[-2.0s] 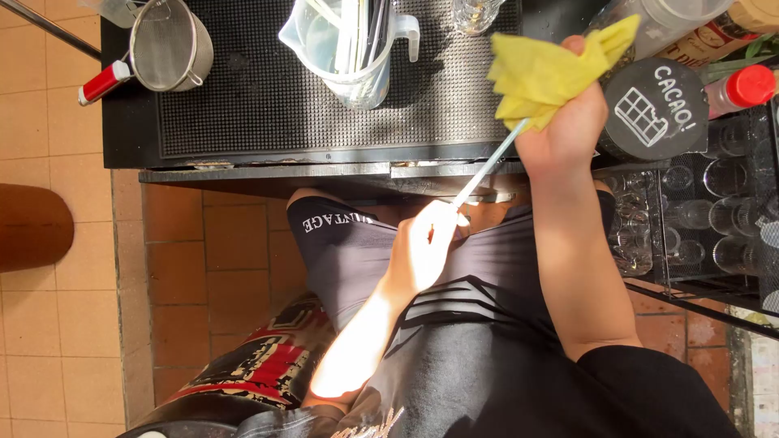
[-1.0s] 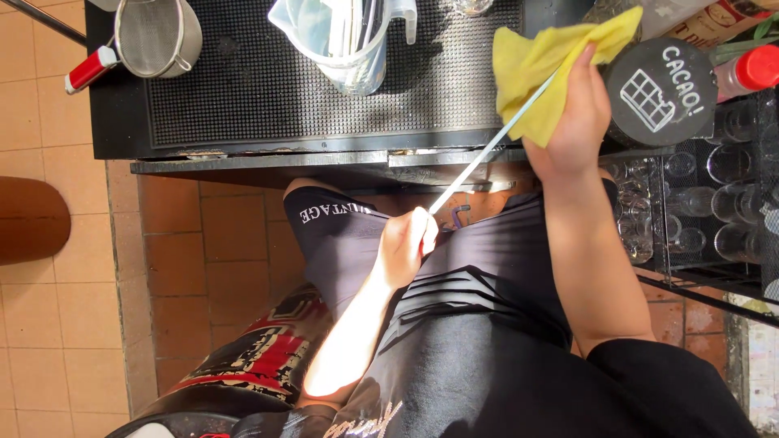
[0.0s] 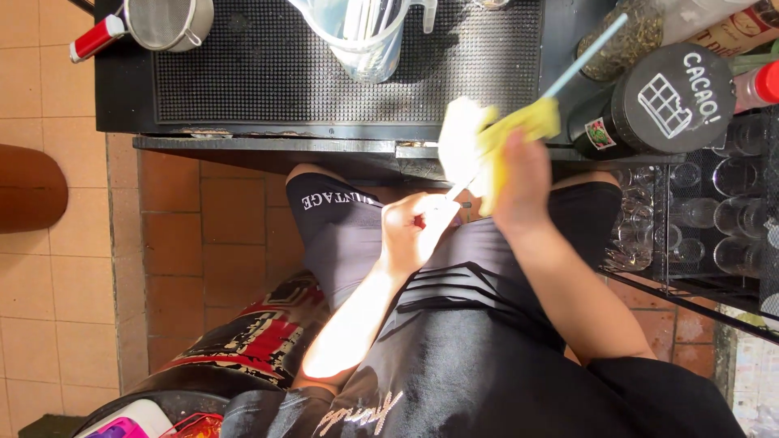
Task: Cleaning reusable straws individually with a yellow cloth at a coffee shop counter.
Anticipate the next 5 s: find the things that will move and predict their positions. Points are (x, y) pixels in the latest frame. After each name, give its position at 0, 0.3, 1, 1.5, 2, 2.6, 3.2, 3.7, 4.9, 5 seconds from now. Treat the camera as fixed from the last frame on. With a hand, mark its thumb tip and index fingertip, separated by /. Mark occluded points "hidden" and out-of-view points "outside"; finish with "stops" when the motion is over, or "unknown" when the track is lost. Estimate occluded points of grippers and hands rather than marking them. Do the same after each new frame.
yellow cloth: (489, 140) (458, 167) (447, 180) (580, 87) (463, 180) (471, 185) (570, 158) (494, 208) (579, 177) (562, 182)
light blue straw: (529, 112) (510, 107) (498, 121) (525, 146) (512, 129) (537, 143) (530, 178) (572, 157) (538, 186) (534, 188)
left hand: (455, 208)/(455, 210) (448, 212)/(453, 212) (437, 209)/(443, 229) (452, 221)/(456, 222) (447, 222)/(449, 223) (437, 207)/(448, 235) (423, 204)/(433, 234) (452, 216)/(458, 219) (437, 229)/(435, 227) (431, 221)/(432, 233)
right hand: (520, 136)/(493, 138) (490, 146)/(466, 145) (468, 174)/(453, 175) (629, 68)/(594, 44) (466, 177)/(457, 171) (497, 172)/(484, 181) (620, 130)/(609, 150) (517, 189)/(505, 198) (661, 134)/(652, 146) (630, 147)/(614, 169)

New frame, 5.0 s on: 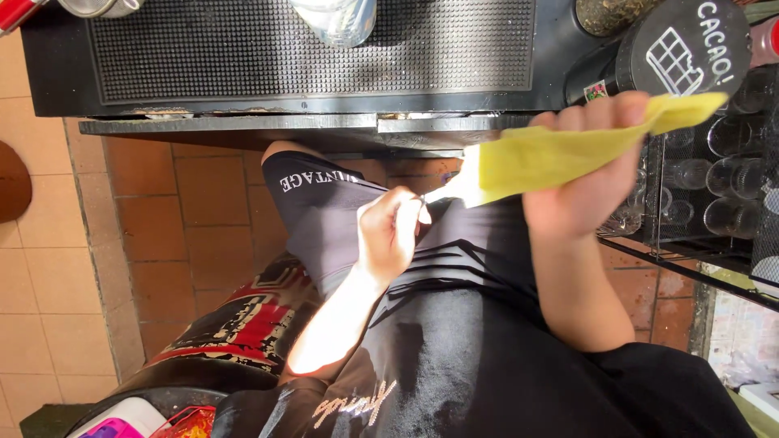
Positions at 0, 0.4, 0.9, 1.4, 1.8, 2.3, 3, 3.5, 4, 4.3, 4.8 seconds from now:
yellow cloth: (560, 153) (471, 181) (524, 125) (545, 115) (482, 150) (581, 116) (585, 116) (479, 176) (467, 167) (467, 188) (434, 241)
light blue straw: (529, 161) (548, 120) (521, 121) (527, 134) (508, 102) (529, 155) (530, 174) (526, 108) (502, 106) (527, 97) (307, 177)
left hand: (419, 201)/(421, 214) (439, 204)/(451, 213) (435, 213)/(429, 227) (442, 218)/(441, 226) (450, 220)/(452, 222) (438, 221)/(429, 253) (454, 244)/(446, 247) (451, 226)/(451, 227) (449, 219)/(452, 222) (412, 204)/(414, 206) (324, 177)/(325, 184)
right hand: (634, 111)/(617, 137) (500, 162)/(485, 167) (574, 70)/(547, 93) (615, 38)/(590, 80) (488, 141)/(475, 165) (651, 52)/(640, 78) (654, 63)/(634, 91) (502, 150)/(480, 168) (486, 152)/(463, 174) (490, 162)/(458, 161) (425, 252)/(411, 252)

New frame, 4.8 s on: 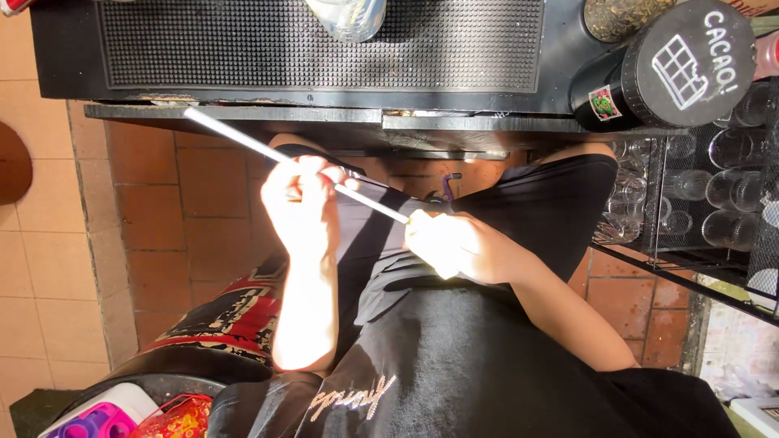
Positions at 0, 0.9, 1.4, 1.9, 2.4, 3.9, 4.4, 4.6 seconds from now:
yellow cloth: (436, 241) (451, 250) (434, 228) (450, 247) (433, 219) (445, 246) (421, 225) (425, 228)
light blue straw: (312, 172) (358, 187) (331, 188) (338, 168) (380, 191) (329, 188) (383, 210) (378, 214)
left hand: (328, 172)/(330, 179) (367, 191)/(381, 192) (357, 189)/(343, 186) (348, 190)/(365, 171) (417, 207)/(404, 199) (348, 214)/(358, 197) (311, 179)/(314, 173) (290, 177)/(287, 179)
right hand: (427, 252)/(412, 251) (438, 248)/(442, 264) (428, 241)/(421, 237) (441, 242)/(440, 253) (430, 243)/(408, 227) (435, 253)/(436, 266) (415, 245)/(405, 237) (419, 251)/(407, 243)

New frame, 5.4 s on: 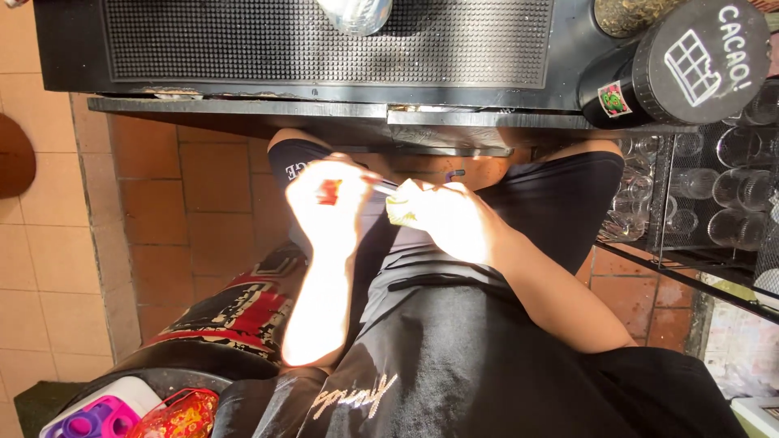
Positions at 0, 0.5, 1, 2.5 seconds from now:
yellow cloth: (408, 207) (457, 255) (428, 215) (459, 195)
light blue straw: (389, 191) (398, 227) (393, 197) (395, 200)
left hand: (365, 178)/(360, 176) (343, 194)/(347, 199) (307, 151)/(313, 157) (355, 181)/(352, 186)
right hand: (404, 219)/(397, 219) (450, 254)/(447, 264) (432, 228)/(414, 221) (429, 231)/(415, 223)

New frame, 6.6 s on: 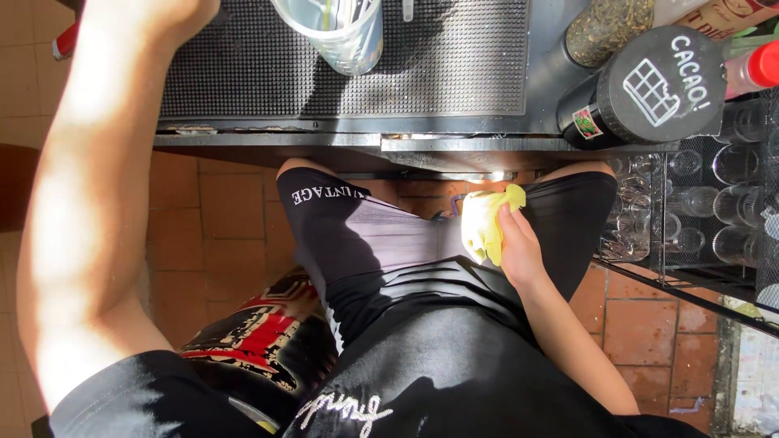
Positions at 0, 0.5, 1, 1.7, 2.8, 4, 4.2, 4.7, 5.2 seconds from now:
yellow cloth: (487, 221) (493, 219) (492, 216) (456, 215) (428, 109) (440, 108) (483, 79) (506, 82) (550, 60)
pale lavender straw: hidden hidden hidden (289, 76) (456, 62) (464, 72) (492, 83) (494, 107) (504, 114)
right hand: (507, 204)/(485, 193) (513, 201)/(491, 187) (509, 200)/(488, 190) (467, 197)/(446, 205) (449, 95)/(429, 94) (462, 94)/(442, 84) (502, 74)/(484, 53) (532, 64)/(508, 68) (592, 28)/(557, 25)

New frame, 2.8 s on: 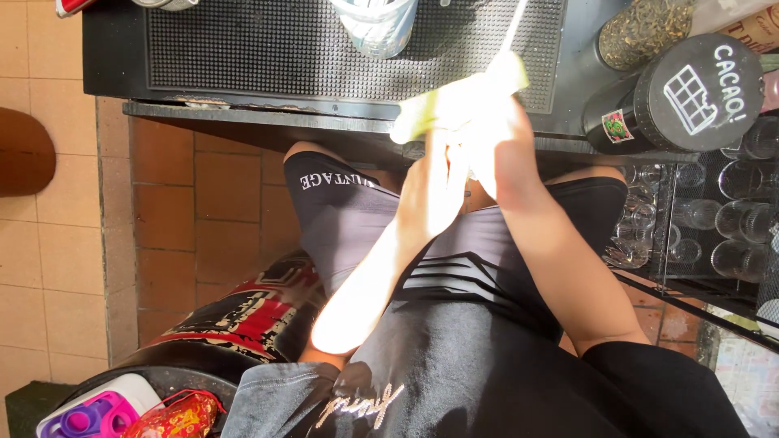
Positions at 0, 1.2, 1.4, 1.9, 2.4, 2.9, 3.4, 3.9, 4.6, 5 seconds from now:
yellow cloth: (463, 107) (476, 107) (526, 82) (547, 87) (596, 69) (478, 157) (536, 121) (569, 108) (524, 116) (445, 154)
pale lavender straw: (499, 61) (510, 73) (536, 87) (532, 112) (538, 120) (529, 114) (543, 122) (540, 141) (504, 141) (486, 107)
left hand: (460, 149)/(454, 134) (468, 129)/(473, 132) (490, 139)/(494, 140) (477, 182)/(478, 191) (455, 191)/(448, 210) (459, 187)/(465, 192) (448, 189)/(445, 207) (449, 200)/(446, 221) (425, 202)/(425, 235) (428, 187)/(430, 220)
right hand: (487, 94)/(465, 91) (502, 95)/(480, 82) (549, 80)/(529, 54) (578, 71)/(552, 73) (646, 41)/(608, 34) (495, 149)/(478, 144) (559, 113)/(534, 100) (607, 101)/(580, 85) (542, 106)/(519, 107) (464, 150)/(453, 143)

